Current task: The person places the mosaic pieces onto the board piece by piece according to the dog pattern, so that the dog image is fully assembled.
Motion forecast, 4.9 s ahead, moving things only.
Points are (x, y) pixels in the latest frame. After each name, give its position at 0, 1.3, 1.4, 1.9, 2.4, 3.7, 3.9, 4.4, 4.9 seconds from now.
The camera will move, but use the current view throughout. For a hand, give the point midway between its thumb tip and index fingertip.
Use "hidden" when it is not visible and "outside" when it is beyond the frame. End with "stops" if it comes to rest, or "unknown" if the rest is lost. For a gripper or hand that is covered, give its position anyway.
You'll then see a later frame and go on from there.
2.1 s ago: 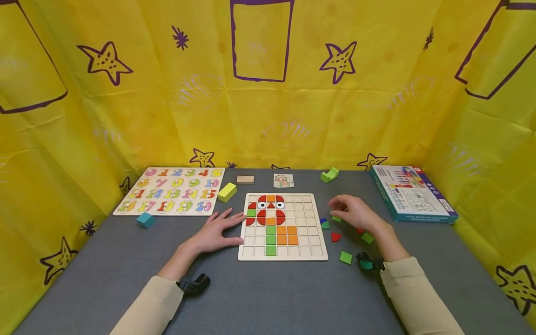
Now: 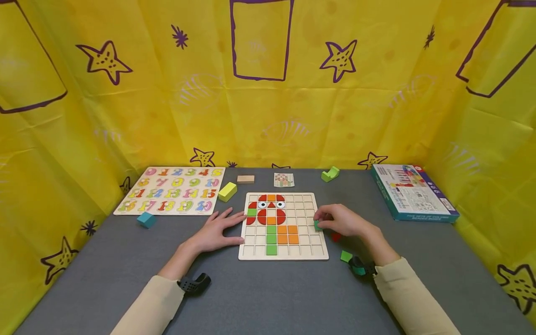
teal quarter-circle tile: (317, 225) (302, 230) stops
green square tile: (337, 217) (337, 217) (337, 217) (337, 217) (336, 217) (306, 237) stops
right hand: (314, 227) (301, 226) (304, 222) (323, 210) (332, 217) (302, 236) (301, 239) (301, 239) (317, 238)

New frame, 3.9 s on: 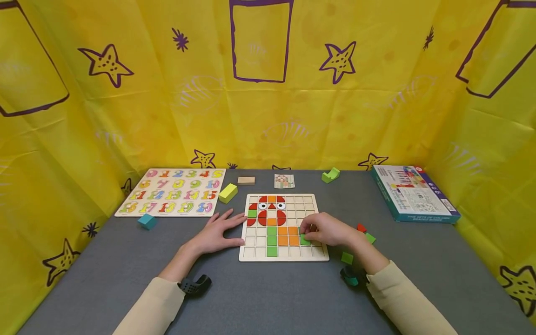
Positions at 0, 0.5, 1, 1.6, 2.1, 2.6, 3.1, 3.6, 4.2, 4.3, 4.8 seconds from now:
green square tile: (347, 258) (347, 258) (347, 258) (347, 258) (345, 259) (332, 254) (320, 249) (307, 250) stops
right hand: (301, 240) (301, 241) (317, 239) (340, 257) (340, 263) (328, 253) (313, 248) (302, 249) stops

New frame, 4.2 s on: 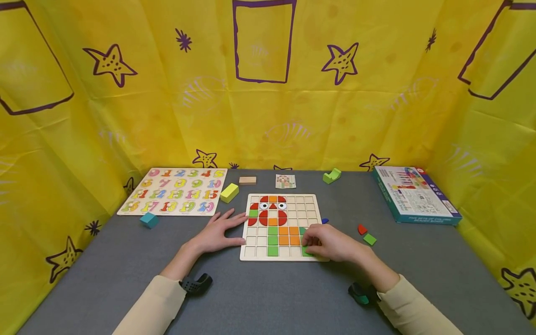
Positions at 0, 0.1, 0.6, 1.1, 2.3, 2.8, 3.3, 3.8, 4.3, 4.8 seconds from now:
red quarter-circle tile: (362, 229) (362, 229) (362, 229) (362, 229) (362, 229) (362, 229) (361, 227) (360, 226) (352, 226) (342, 224)
right hand: (301, 253) (301, 253) (304, 251) (316, 234) (341, 220) (353, 224) (357, 230) (357, 230) (348, 228) (338, 225)

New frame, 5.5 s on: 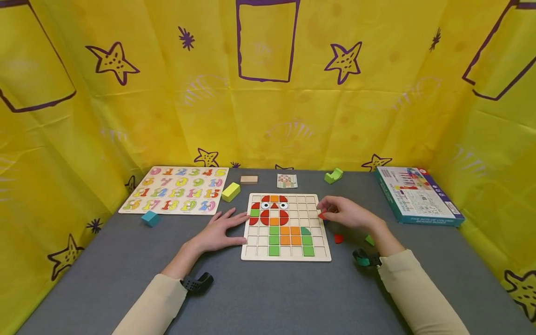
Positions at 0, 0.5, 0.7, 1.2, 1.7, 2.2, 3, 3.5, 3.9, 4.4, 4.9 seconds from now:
red quarter-circle tile: (322, 215) (313, 211) (307, 208) (297, 203) (293, 205) stops
right hand: (318, 215) (308, 211) (302, 209) (292, 204) (287, 205) (286, 207) (303, 206) (322, 219) (343, 226) (363, 239) (367, 243)

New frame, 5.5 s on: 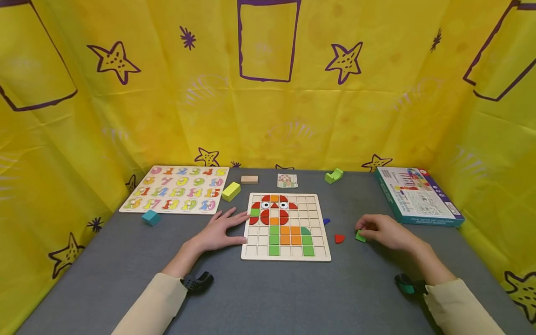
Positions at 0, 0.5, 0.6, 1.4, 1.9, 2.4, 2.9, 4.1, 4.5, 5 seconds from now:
green square tile: (361, 236) (335, 222) (331, 222) (301, 212) (294, 213) stops
right hand: (356, 234) (331, 220) (327, 218) (295, 208) (289, 211) (288, 213) (290, 212) (329, 227) (333, 239) (335, 242)

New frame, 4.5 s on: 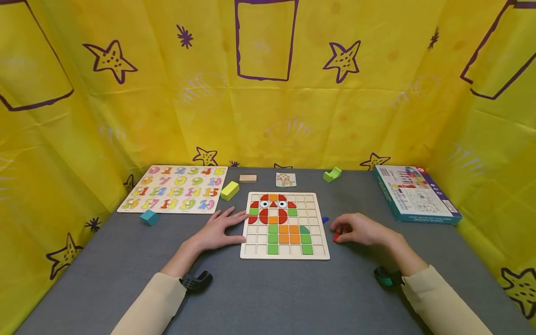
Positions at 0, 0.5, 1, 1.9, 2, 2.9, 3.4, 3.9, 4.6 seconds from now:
red quarter-circle tile: (337, 237) (337, 237) (335, 236) (308, 220) (306, 220) (295, 219) stops
right hand: (332, 238) (334, 241) (332, 239) (304, 222) (301, 220) (289, 220) (288, 221) (290, 221) (308, 215)

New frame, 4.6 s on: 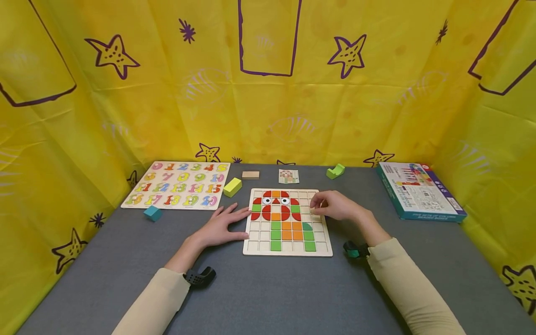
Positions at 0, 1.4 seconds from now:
right hand: (311, 213) (327, 219)

